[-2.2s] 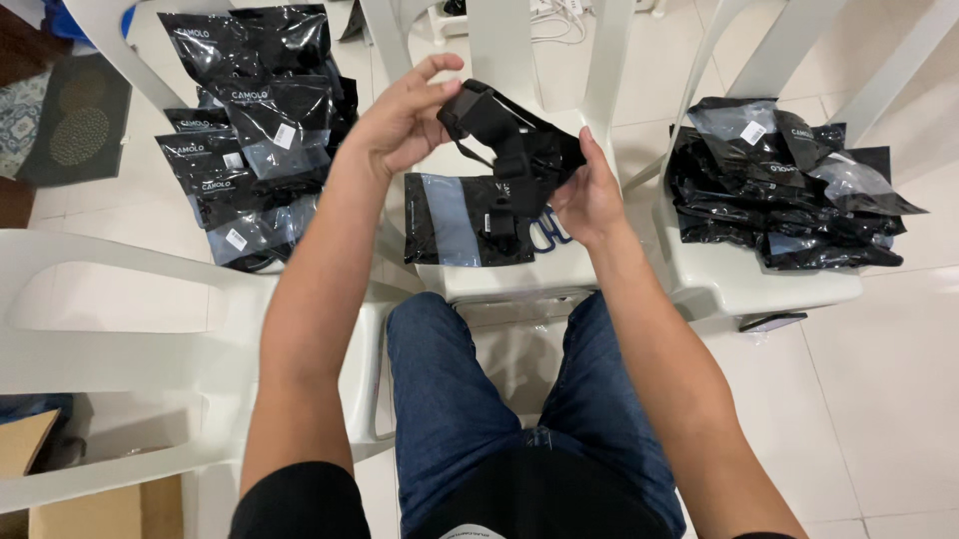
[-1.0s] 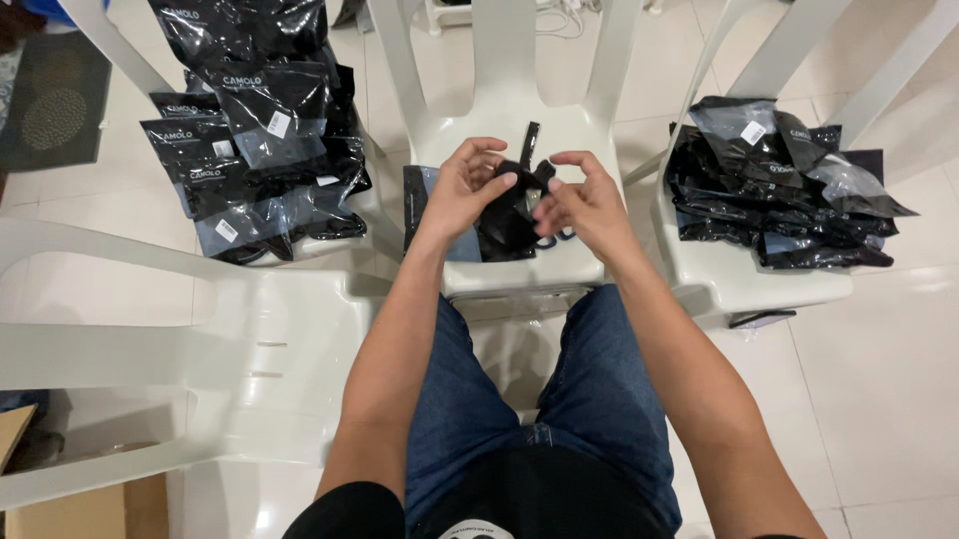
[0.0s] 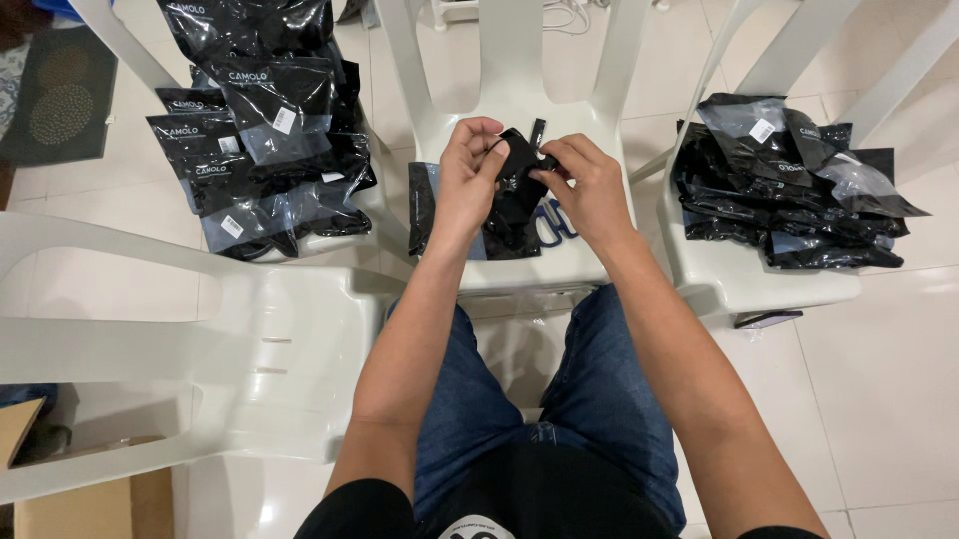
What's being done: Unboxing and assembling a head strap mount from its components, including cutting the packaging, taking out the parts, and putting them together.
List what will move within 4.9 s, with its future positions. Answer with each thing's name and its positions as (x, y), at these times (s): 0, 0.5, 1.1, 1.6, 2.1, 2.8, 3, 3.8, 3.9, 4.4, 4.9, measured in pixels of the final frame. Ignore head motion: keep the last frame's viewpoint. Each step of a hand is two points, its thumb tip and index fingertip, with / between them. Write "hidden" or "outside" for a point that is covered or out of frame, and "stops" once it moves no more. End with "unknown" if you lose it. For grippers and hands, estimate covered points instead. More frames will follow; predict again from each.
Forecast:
black elastic head strap: (514, 172) (513, 179) (502, 169) (506, 169) (511, 197) (497, 169) (513, 156) (548, 187) (545, 185) (528, 184) (529, 185)
left hand: (503, 153)/(502, 141) (494, 163)/(490, 151) (503, 193)/(464, 145) (474, 162)/(489, 184) (487, 135)/(490, 136) (456, 93)/(440, 39) (477, 98)/(473, 84) (550, 187)/(543, 187) (535, 176)/(538, 176) (516, 186)/(520, 201) (512, 198)/(517, 212)
right hand: (540, 176)/(542, 158) (542, 178)/(545, 159) (520, 179)/(526, 158) (560, 209)/(562, 197) (543, 233)/(555, 204) (590, 225)/(600, 155) (583, 176)/(609, 149) (551, 155)/(561, 159) (555, 161)/(559, 156) (560, 178)/(555, 161) (560, 177)/(559, 160)

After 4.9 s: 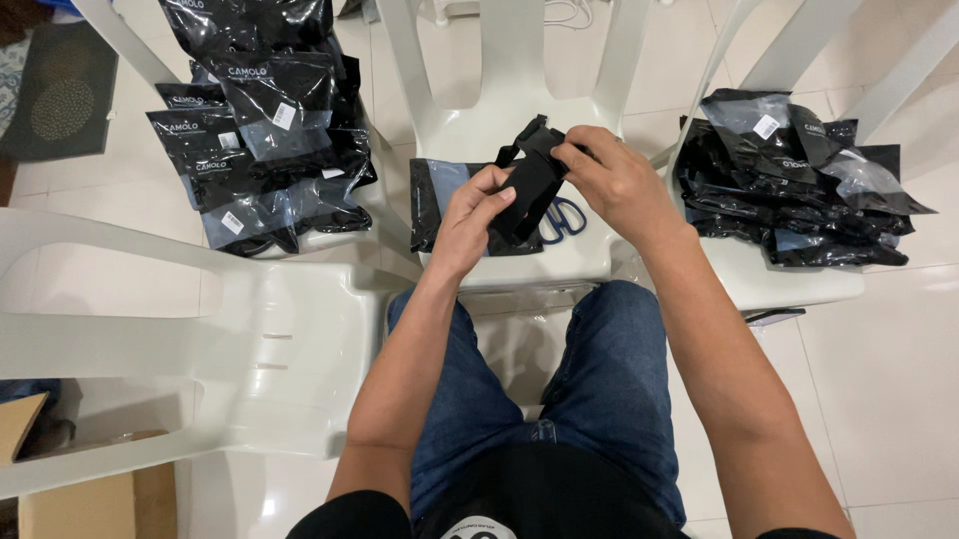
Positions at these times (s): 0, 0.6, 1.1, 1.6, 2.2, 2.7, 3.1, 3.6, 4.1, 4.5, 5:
black elastic head strap: (529, 183) (518, 194) (502, 155) (499, 160) (487, 134) (496, 140) (487, 147) (472, 180) (457, 182) (478, 163) (476, 146)
black phone clamp: (511, 226) (511, 226) (511, 226) (511, 226) (511, 226) (511, 226) (511, 226) (511, 226) (505, 197) (529, 202) (530, 204)
left hand: (512, 196)/(517, 210) (484, 163)/(504, 189) (480, 43)/(461, 111) (485, 72)/(479, 96) (483, 29)/(469, 45) (475, 105)/(484, 122) (494, 180)/(515, 199) (482, 181)/(477, 202) (467, 187)/(469, 197) (487, 179)/(490, 184) (493, 179)/(490, 165)
right hand: (561, 174)/(559, 157) (594, 196)/(577, 193) (582, 184)/(550, 164) (581, 193)/(571, 160) (546, 214)/(553, 192) (539, 154)/(531, 129) (523, 177)/(515, 148) (524, 166)/(520, 154) (495, 204)/(512, 179) (523, 220)/(535, 188) (517, 214)/(527, 181)

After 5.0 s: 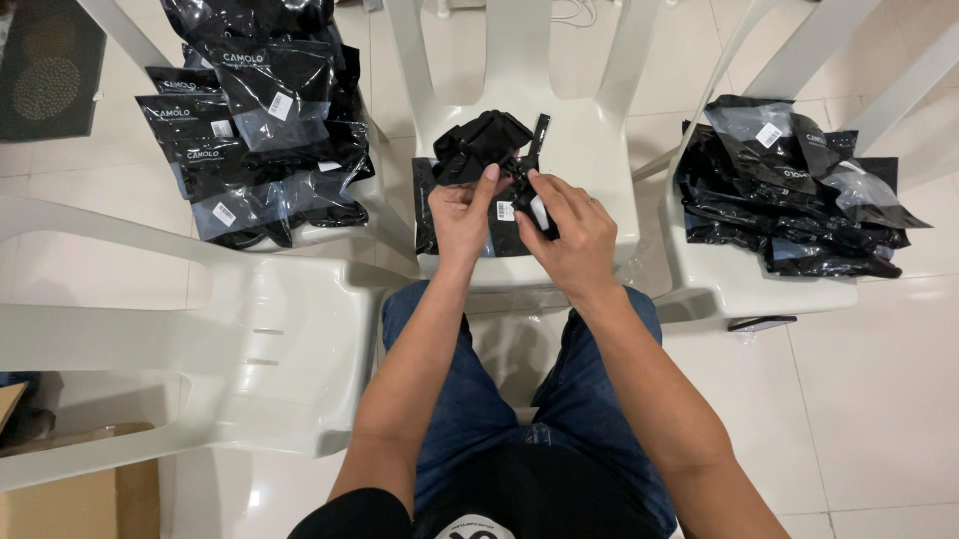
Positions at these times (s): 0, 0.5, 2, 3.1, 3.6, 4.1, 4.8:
black elastic head strap: (479, 145) (474, 149) (524, 180) (521, 204) (473, 207) (480, 197) (500, 179)
black phone clamp: (535, 208) (535, 206) (599, 169) (546, 120) (458, 127) (461, 122) (489, 102)
left hand: (496, 179)/(494, 164) (497, 175)/(509, 196) (534, 232)/(523, 126) (535, 207)/(539, 177) (491, 206)/(466, 186) (502, 190)/(476, 175) (522, 174)/(502, 162)
right hand: (520, 217)/(532, 183) (517, 214)/(533, 188) (585, 206)/(577, 181) (553, 168)/(541, 122) (518, 185)/(523, 174) (509, 181)/(519, 185) (533, 192)/(535, 189)

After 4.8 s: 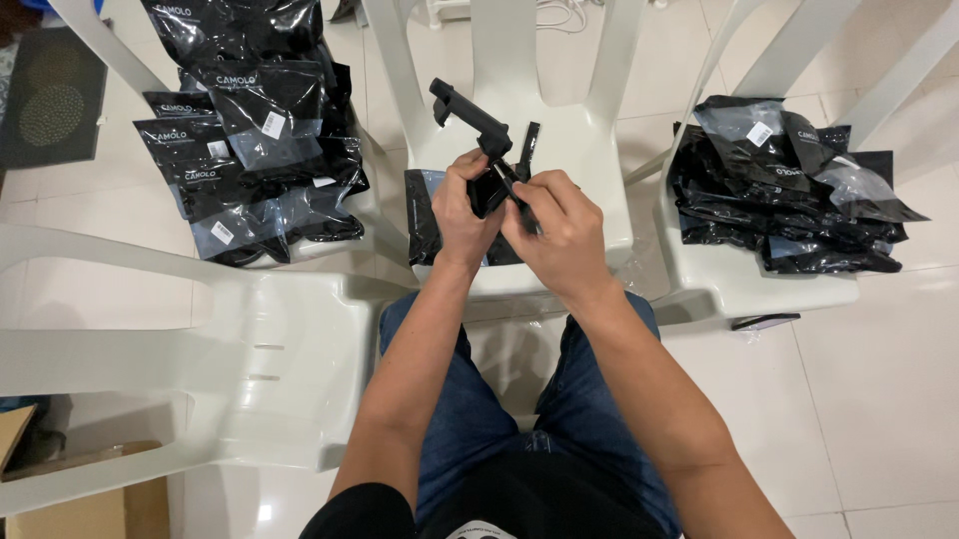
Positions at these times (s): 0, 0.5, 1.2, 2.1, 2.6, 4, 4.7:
black thumb screw: (512, 187) (512, 171) (509, 162) (504, 164) (509, 172) stops
left hand: (508, 184)/(487, 173) (503, 177)/(493, 173) (510, 170)/(487, 154) (512, 177)/(490, 159) stops
right hand: (516, 202)/(518, 199) (526, 200)/(521, 193) (497, 195)/(505, 177) (496, 194)/(509, 178) (513, 193)/(519, 177) (518, 180)/(513, 219) (494, 199)/(514, 212)

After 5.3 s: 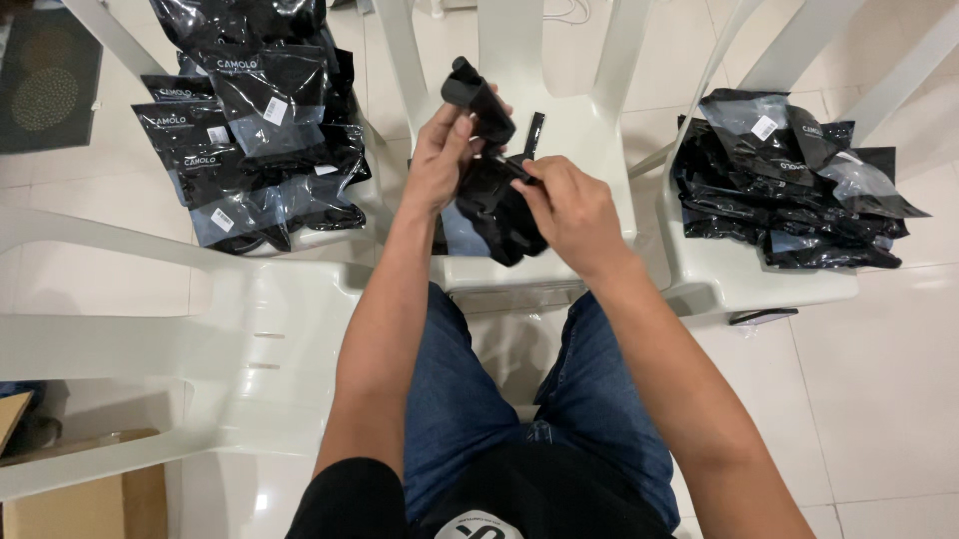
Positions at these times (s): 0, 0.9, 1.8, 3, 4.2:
black elastic head strap: (498, 210) (477, 208) (481, 201) (483, 210) (498, 222)
black phone clamp: (479, 102) (495, 130) (498, 118) (500, 127) (518, 126)
black thumb screw: (518, 172) (505, 187) (512, 183) (514, 191) (530, 181)
left hand: (474, 126)/(494, 90) (507, 135)/(523, 147) (505, 124)/(526, 124) (505, 128)/(522, 113) (511, 129)/(517, 130)
right hand: (522, 191)/(533, 176) (498, 205)/(528, 212) (512, 198)/(537, 221) (517, 210)/(535, 217) (552, 174)/(543, 214)

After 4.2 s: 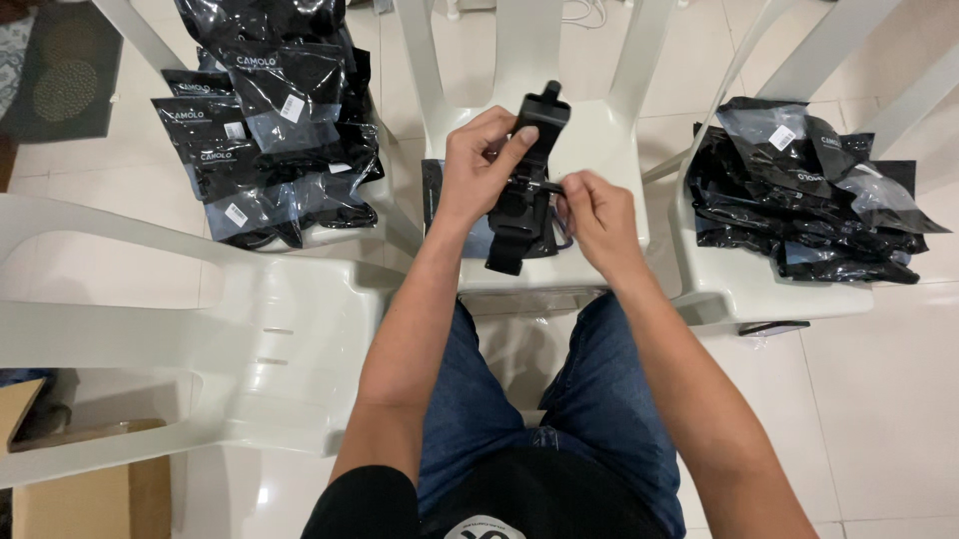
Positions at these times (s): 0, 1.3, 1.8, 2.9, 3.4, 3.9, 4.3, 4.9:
black elastic head strap: (515, 228) (515, 234) (509, 240) (515, 248) (510, 250) (511, 246) (503, 245) (504, 251)
black thumb screw: (548, 187) (555, 189) (551, 193) (549, 202) (551, 207) (551, 207) (545, 202) (536, 209)
left hand: (532, 135)/(538, 136) (519, 134)/(527, 142) (515, 135)/(521, 152) (526, 150)/(537, 150) (526, 152)/(537, 157) (526, 153)/(536, 160) (517, 146)/(527, 155) (512, 145)/(526, 141)
right hand: (572, 181)/(560, 220) (560, 201)/(562, 191) (561, 204)/(560, 195) (568, 210)/(563, 224) (559, 219)/(560, 211) (552, 224)/(559, 204) (556, 212)/(556, 192) (551, 216)/(550, 208)

